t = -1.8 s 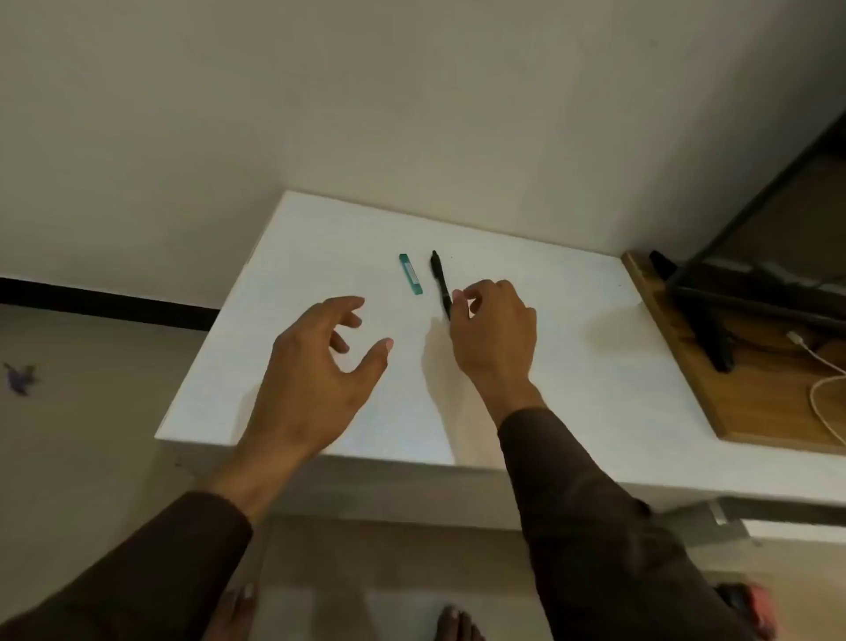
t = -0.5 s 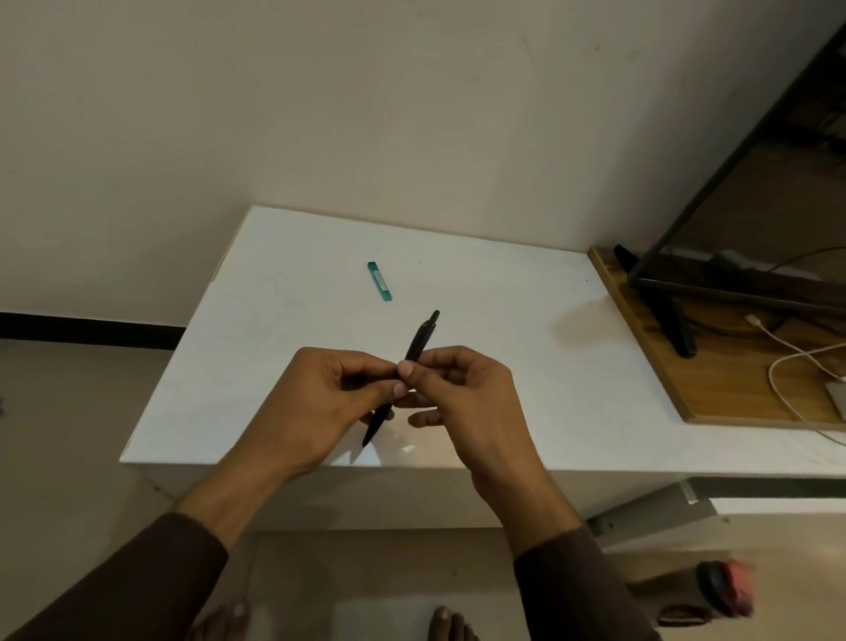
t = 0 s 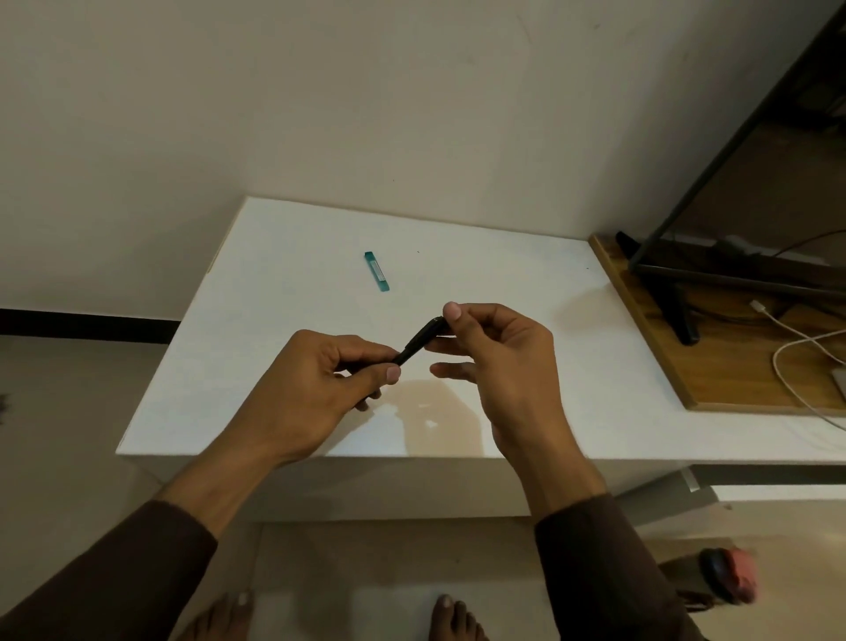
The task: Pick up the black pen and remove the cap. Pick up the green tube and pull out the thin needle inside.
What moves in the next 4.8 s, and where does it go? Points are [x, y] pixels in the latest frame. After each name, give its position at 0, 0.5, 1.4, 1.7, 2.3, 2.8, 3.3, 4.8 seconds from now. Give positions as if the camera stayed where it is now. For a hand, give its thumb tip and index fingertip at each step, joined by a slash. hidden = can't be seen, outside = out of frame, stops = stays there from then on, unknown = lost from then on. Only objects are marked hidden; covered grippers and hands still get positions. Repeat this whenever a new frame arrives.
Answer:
black mechanical pencil: [398, 362] [397, 360] [383, 346] [383, 348] [365, 350] [365, 350] [375, 360] hidden
left hand: [392, 368]/[405, 357] [391, 366]/[404, 359] [377, 351]/[392, 344] [375, 352]/[389, 344] [362, 350]/[372, 348] [365, 351]/[373, 347] [370, 352]/[382, 349] [304, 318]/[306, 316]
right hand: [453, 306]/[442, 313] [499, 301]/[482, 296] [435, 291]/[419, 299] [438, 295]/[429, 304] [506, 334]/[494, 334] [486, 343]/[483, 348] [379, 337]/[381, 344] [371, 264]/[386, 278]

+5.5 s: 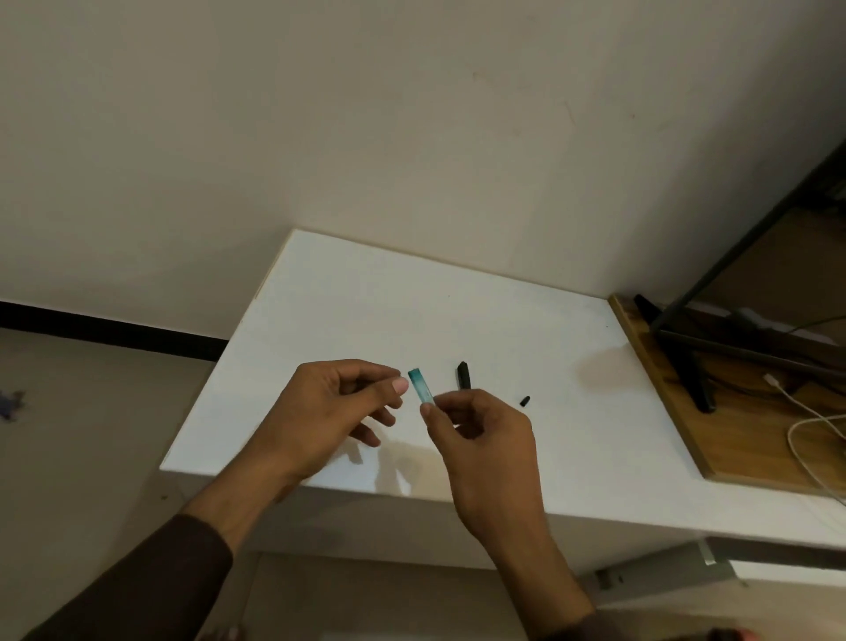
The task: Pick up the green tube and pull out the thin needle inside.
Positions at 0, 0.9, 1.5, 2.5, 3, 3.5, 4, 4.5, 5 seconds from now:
translucent green lead tube: [424, 394] [441, 395] [431, 391] [439, 387] [445, 387] [448, 388] [441, 389] [431, 396] [434, 383]
small green tube cap: [415, 375] [376, 410] stops
thin needle-like pencil lead: hidden hidden hidden hidden [407, 375] [407, 372] [406, 368] [393, 346] [411, 395]
left hand: [399, 381]/[406, 378] [374, 394]/[379, 402] [381, 367]/[394, 365] [395, 387]/[406, 393] [387, 371]/[399, 382] [394, 367]/[404, 378] [389, 358]/[398, 360] [369, 327]/[372, 331] [391, 372]/[397, 381]
right hand: [427, 404]/[430, 401] [441, 391]/[439, 390] [434, 389]/[428, 382] [441, 383]/[430, 374] [446, 381]/[436, 374] [444, 382]/[433, 372] [439, 382]/[429, 375] [437, 390]/[426, 385] [443, 377]/[437, 354]

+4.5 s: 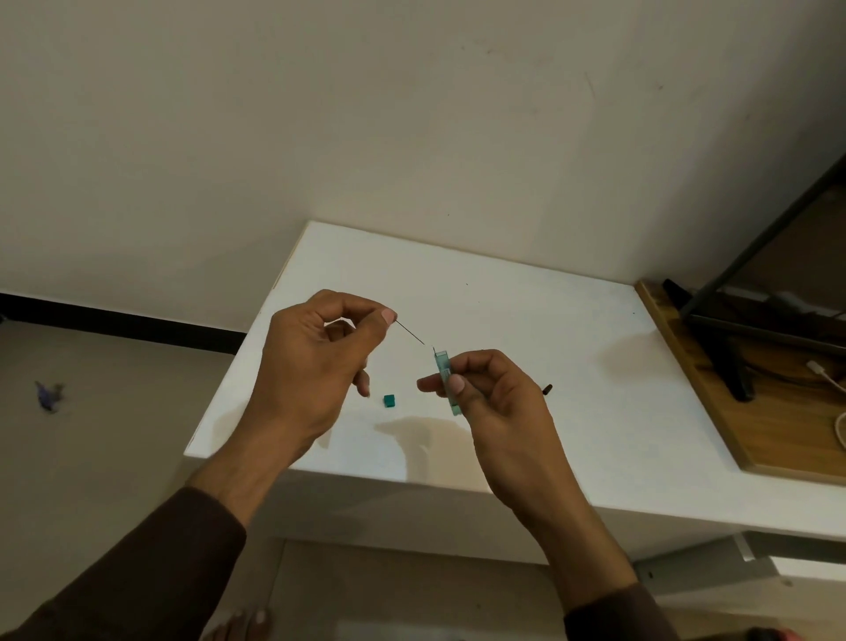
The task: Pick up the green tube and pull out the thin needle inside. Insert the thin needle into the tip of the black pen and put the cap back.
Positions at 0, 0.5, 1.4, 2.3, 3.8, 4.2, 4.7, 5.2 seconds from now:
translucent green lead tube: [448, 382] [451, 369] [371, 347] [419, 363] [417, 347] [374, 337] [364, 342] [364, 342]
small green tube cap: [389, 400] [389, 400] hidden [434, 335] [445, 330] [398, 329] [387, 332] [387, 332]
thin needle-like pencil lead: [408, 330] [428, 380] [372, 384] [411, 417] [382, 402] [340, 374] [362, 383] hidden
left hand: [384, 312]/[387, 315] [407, 358]/[413, 367] [358, 365]/[364, 377] [401, 391]/[404, 403] [373, 380]/[370, 391] [327, 350]/[328, 363] [351, 353]/[346, 362] [364, 351]/[366, 351]
right hand: [454, 376]/[443, 371] [460, 362]/[453, 339] [386, 393]/[381, 385] [444, 335]/[440, 322] [444, 335]/[434, 339] [399, 329]/[397, 340] [378, 353]/[372, 357] [413, 391]/[413, 371]

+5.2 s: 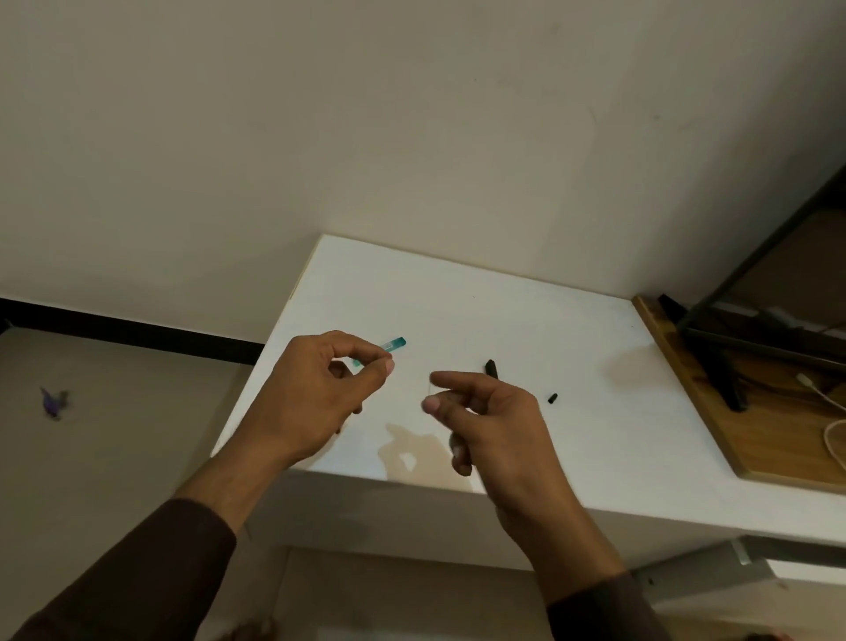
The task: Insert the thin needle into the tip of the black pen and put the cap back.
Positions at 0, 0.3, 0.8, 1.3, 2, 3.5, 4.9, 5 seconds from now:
black mechanical pencil: [498, 406] [498, 406] [498, 406] [484, 405] [483, 394] [475, 387] stops
left hand: [385, 360]/[387, 359] [454, 385]/[451, 391] [517, 388]/[502, 404] [499, 395]/[486, 400] [489, 395]/[499, 374] [486, 394]/[494, 373] stops
right hand: [432, 398]/[432, 379] [534, 407]/[533, 387] [598, 391]/[603, 380] [595, 390]/[599, 381] [597, 344]/[602, 331] [559, 344]/[569, 331] [553, 342]/[556, 332] [550, 343]/[551, 333]

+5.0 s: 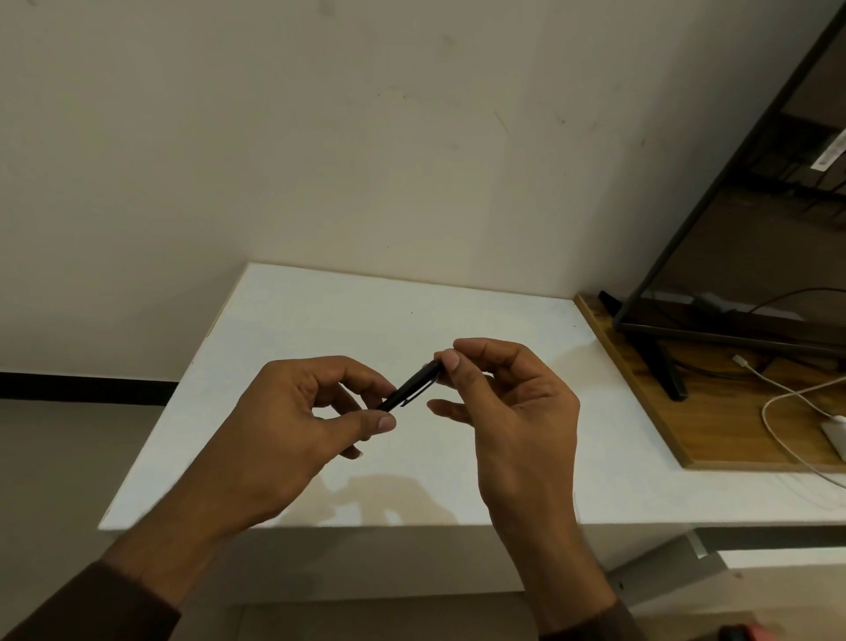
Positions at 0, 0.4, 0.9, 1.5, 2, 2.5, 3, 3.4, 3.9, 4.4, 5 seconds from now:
black mechanical pencil: [386, 407] [383, 407] [380, 409] [362, 406] [357, 404] [365, 408] [371, 408] [372, 406] [371, 408] [376, 415] [369, 405]
tiny gray eraser plug: [467, 420] [467, 420] [467, 420] [467, 420] hidden hidden hidden hidden hidden hidden [425, 364]
left hand: [390, 417]/[399, 397] [388, 415]/[397, 396] [387, 415]/[396, 397] [371, 411]/[377, 391] [366, 409]/[374, 390] [372, 412]/[381, 393] [375, 414]/[387, 396] [376, 413]/[389, 395] [374, 412]/[391, 399] [379, 418]/[394, 404] [373, 410]/[385, 394]
right hand: [455, 359]/[453, 348] [454, 362]/[446, 354] [450, 366]/[436, 352] [489, 402]/[484, 397] [484, 417]/[469, 414] [436, 353]/[426, 344] [433, 357]/[422, 351] [433, 361]/[420, 359] [427, 376]/[415, 370] [440, 380]/[419, 381] [493, 400]/[497, 396]

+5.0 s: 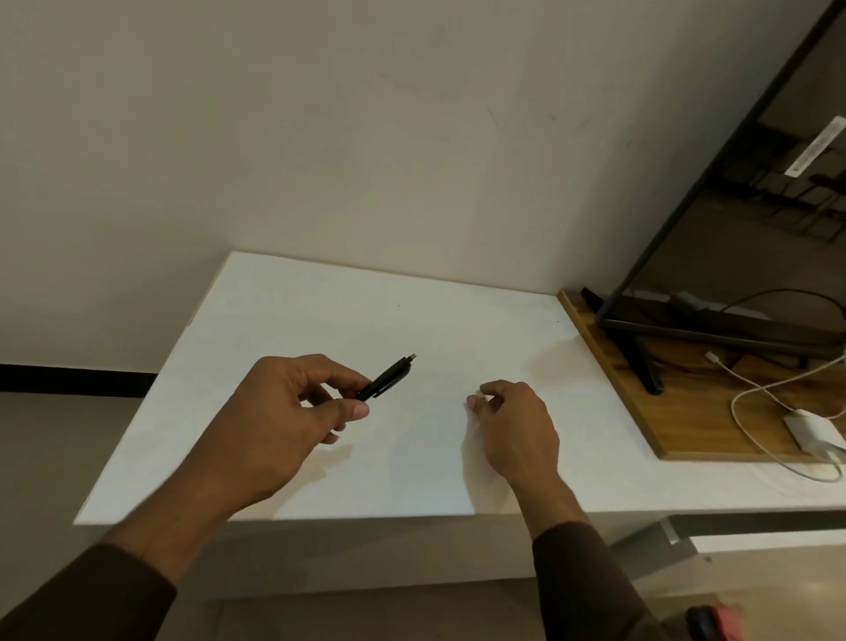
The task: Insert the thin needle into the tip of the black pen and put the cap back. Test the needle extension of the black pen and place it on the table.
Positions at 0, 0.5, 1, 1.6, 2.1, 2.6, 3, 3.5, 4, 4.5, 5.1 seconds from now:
black mechanical pencil: [358, 398] [353, 395] [350, 392] [350, 388] [352, 388] [353, 388] [353, 391] [382, 377] [448, 373] [457, 370] [466, 363]
small black pencil cap: hidden hidden hidden [419, 333] [412, 339] [413, 346] [408, 357] [442, 336] [505, 326] [518, 323] [530, 320]
left hand: [362, 403]/[375, 386] [357, 399]/[368, 384] [351, 395]/[365, 381] [353, 390]/[366, 375] [351, 391]/[368, 377] [350, 391]/[367, 378] [348, 390]/[365, 383] [366, 381]/[361, 363] [339, 370]/[347, 385] [338, 375]/[345, 391] [342, 378]/[350, 392]
right hand: [479, 393]/[482, 390] [492, 407]/[490, 421] [472, 399]/[471, 404] [423, 343]/[420, 328] [420, 347]/[415, 333] [418, 343]/[398, 348] [409, 350]/[383, 361] [423, 336]/[393, 349] [505, 318]/[482, 356] [516, 317]/[493, 356] [530, 313]/[500, 349]

